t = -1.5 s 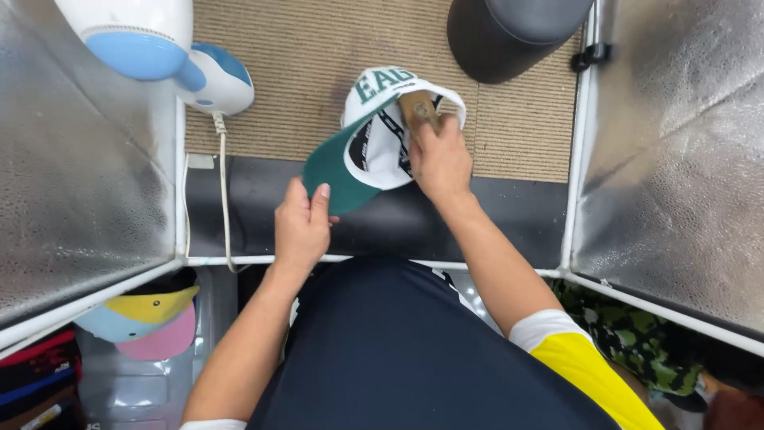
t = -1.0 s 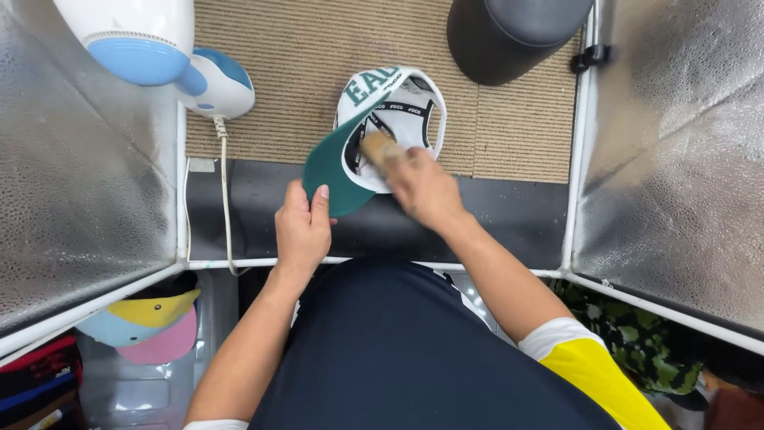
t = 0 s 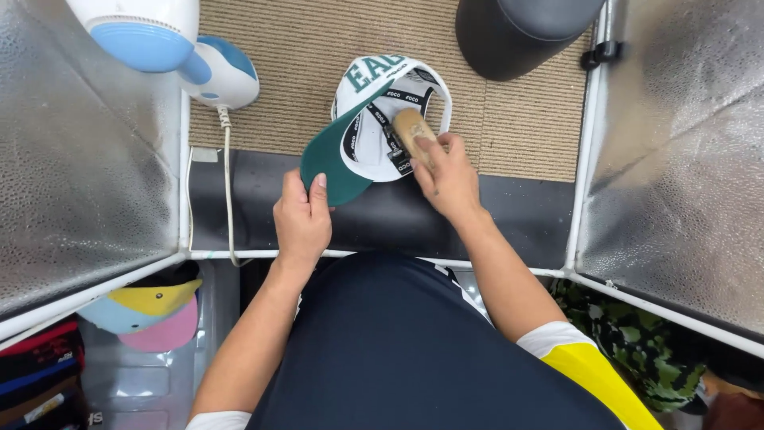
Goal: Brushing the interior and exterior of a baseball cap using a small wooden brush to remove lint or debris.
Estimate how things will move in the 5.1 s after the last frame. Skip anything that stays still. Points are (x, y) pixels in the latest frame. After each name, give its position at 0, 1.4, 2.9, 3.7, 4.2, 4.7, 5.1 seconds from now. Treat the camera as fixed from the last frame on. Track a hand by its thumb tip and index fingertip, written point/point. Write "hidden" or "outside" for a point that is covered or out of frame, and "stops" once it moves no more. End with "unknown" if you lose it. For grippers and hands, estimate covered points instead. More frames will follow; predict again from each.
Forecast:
white baseball cap with green brim: (376, 128) (376, 126) (369, 126) (371, 129) (377, 119) (389, 114) (395, 104)
small wooden brush: (415, 135) (403, 124) (385, 148) (416, 105) (375, 161) (389, 168) (373, 172)
left hand: (319, 176)/(318, 178) (319, 176)/(319, 180) (315, 182)/(315, 186) (313, 184)/(310, 186) (319, 136)/(311, 141) (342, 116)/(330, 110) (361, 66)/(352, 55)
right hand: (416, 165)/(420, 142) (405, 162)/(409, 134) (392, 181)/(394, 154) (411, 133)/(413, 113) (387, 188)/(380, 160) (401, 193)/(396, 165) (393, 191)/(369, 170)

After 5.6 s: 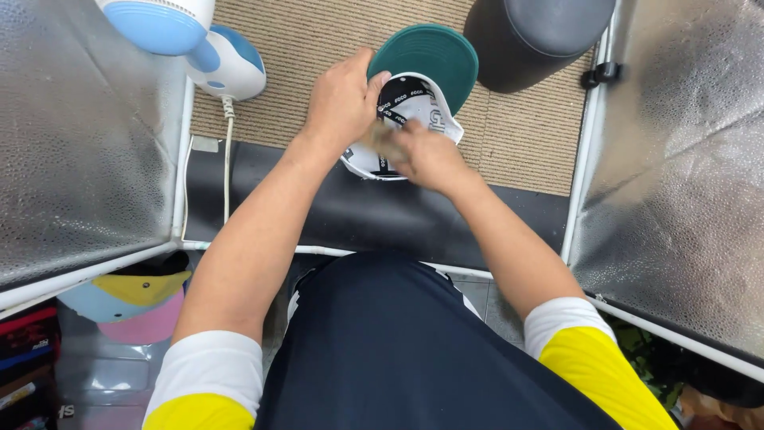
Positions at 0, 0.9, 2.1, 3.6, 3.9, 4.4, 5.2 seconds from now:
white baseball cap with green brim: (409, 102) (408, 106) (414, 108) (420, 104) (423, 106) (430, 103) (424, 106)
small wooden brush: (384, 141) (375, 169) (389, 155) (409, 137) (409, 157) (411, 128) (398, 147)
left hand: (385, 74)/(370, 71) (382, 74)/(369, 73) (397, 80)/(393, 72) (414, 76)/(408, 66) (415, 78)/(409, 69) (424, 76)/(423, 62) (414, 72)/(412, 56)
right hand: (399, 167)/(393, 135) (393, 188)/(376, 168) (392, 180)/(389, 159) (413, 168)/(415, 136) (416, 190)/(414, 160) (403, 147)/(414, 124) (409, 171)/(404, 152)

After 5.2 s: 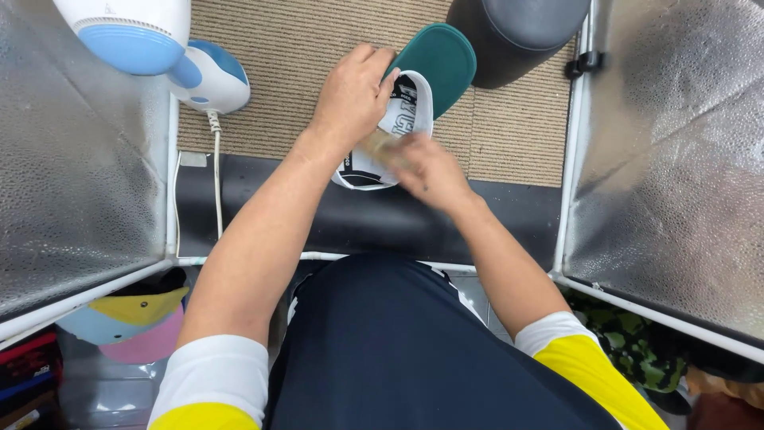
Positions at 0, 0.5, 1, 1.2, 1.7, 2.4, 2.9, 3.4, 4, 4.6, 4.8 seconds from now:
white baseball cap with green brim: (407, 105) (419, 106) (408, 112) (411, 112) (417, 102) (398, 96) (403, 99) (414, 110) (417, 119) (417, 117) (416, 112)
small wooden brush: (384, 148) (395, 146) (400, 143) (386, 184) (391, 143) (399, 118) (398, 126) (397, 180) (386, 185) (386, 185) (394, 150)
left hand: (394, 72)/(391, 57) (415, 89)/(408, 83) (398, 84)/(393, 73) (400, 80)/(396, 66) (410, 80)/(404, 69) (387, 75)/(385, 61) (392, 71)/(385, 64) (405, 80)/(406, 75) (417, 90)/(417, 81) (415, 84)/(414, 71) (410, 88)/(412, 71)
right hand: (398, 172)/(392, 153) (389, 158)/(394, 142) (397, 163)/(399, 145) (397, 211)/(395, 189) (380, 154)/(386, 133) (398, 143)/(406, 121) (400, 151)/(398, 123) (413, 204)/(396, 183) (395, 209)/(374, 186) (402, 208)/(384, 185) (401, 175)/(400, 162)

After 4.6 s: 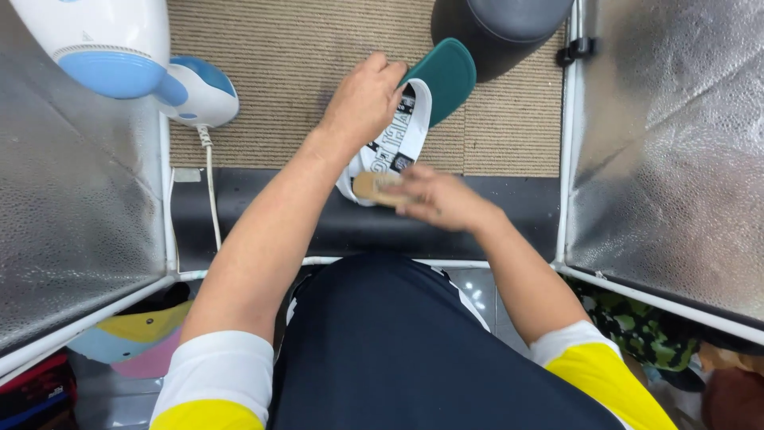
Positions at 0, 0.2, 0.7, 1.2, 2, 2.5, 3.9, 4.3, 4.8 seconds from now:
white baseball cap with green brim: (408, 119) (407, 114) (395, 106) (389, 98) (377, 101) (373, 91) (354, 132) (343, 132) (352, 128)
small wooden brush: (382, 189) (389, 153) (378, 147) (375, 168) (350, 150) (348, 142) (371, 126) (355, 153) (351, 157)
left hand: (405, 86)/(402, 74) (400, 91)/(400, 73) (379, 80)/(382, 62) (362, 69)/(358, 53) (343, 71)/(339, 65) (335, 71)/(330, 64) (322, 198)/(312, 186) (313, 200)/(305, 200) (321, 203)/(315, 202)
right hand: (399, 211)/(380, 189) (397, 177)/(395, 165) (385, 166)/(380, 143) (390, 194)/(382, 164) (378, 166)/(371, 150) (370, 167)/(366, 145) (375, 156)/(382, 137) (369, 184)/(372, 161) (359, 186)/(364, 170)

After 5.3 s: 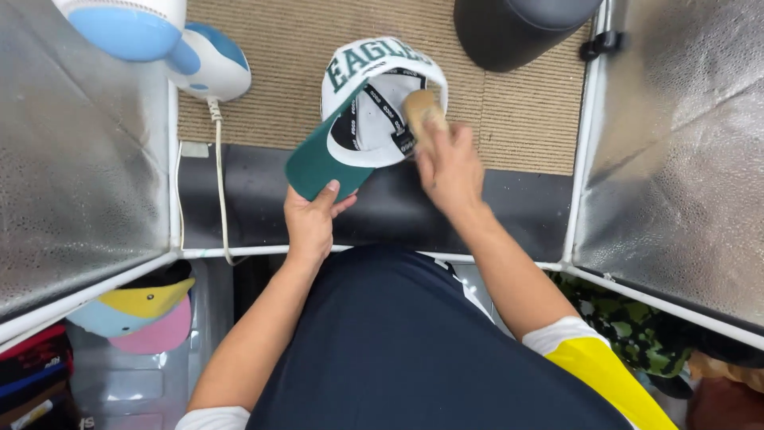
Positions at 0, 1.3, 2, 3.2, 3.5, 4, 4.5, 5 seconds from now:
white baseball cap with green brim: (370, 113) (393, 93) (392, 113) (382, 106) (380, 110) (398, 90) (406, 77) (408, 77)
small wooden brush: (425, 118) (379, 143) (388, 93) (406, 74) (406, 95) (390, 97) (387, 138) (374, 118)
left hand: (334, 179)/(321, 167) (362, 171)/(360, 164) (363, 175)/(360, 169) (353, 172)/(344, 160) (329, 155)/(323, 143) (358, 69)/(344, 66) (359, 31)/(343, 32) (372, 28)/(362, 10)
right hand: (421, 151)/(427, 121) (386, 155)/(383, 138) (400, 117)/(403, 96) (399, 96)/(412, 65) (414, 122)/(413, 91) (405, 116)/(390, 82) (413, 153)/(384, 132) (392, 143)/(374, 113)

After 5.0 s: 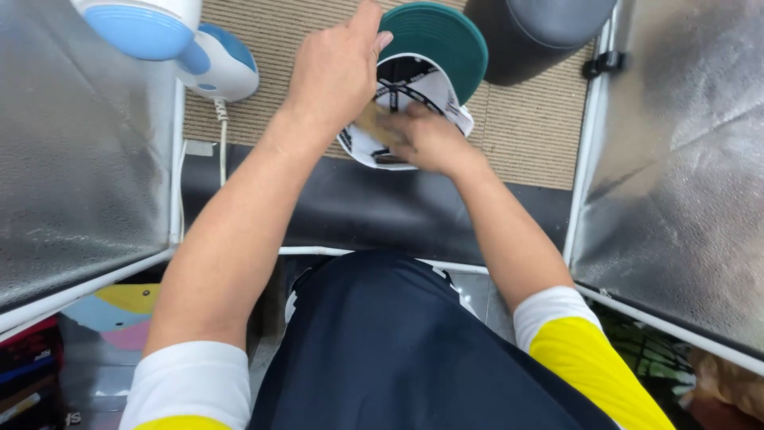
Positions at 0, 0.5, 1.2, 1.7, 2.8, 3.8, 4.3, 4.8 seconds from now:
white baseball cap with green brim: (415, 86) (375, 91) (400, 113) (421, 100) (420, 110) (429, 131) (412, 145) (417, 139)
small wooden brush: (380, 124) (407, 121) (395, 149) (429, 109) (374, 156) (354, 138) (412, 66) (364, 113)
left hand: (383, 37)/(374, 20) (310, 113)/(303, 117) (362, 65)/(351, 64) (392, 75)/(404, 53) (362, 157)/(356, 141) (366, 173)/(360, 165) (365, 178)/(357, 171) (360, 182)/(351, 173)
right hand: (396, 150)/(379, 120) (404, 150)/(409, 117) (406, 171)/(400, 146) (421, 142)/(429, 115) (383, 188)/(381, 144) (364, 166)/(357, 122) (406, 100)/(434, 53) (377, 143)/(378, 106)

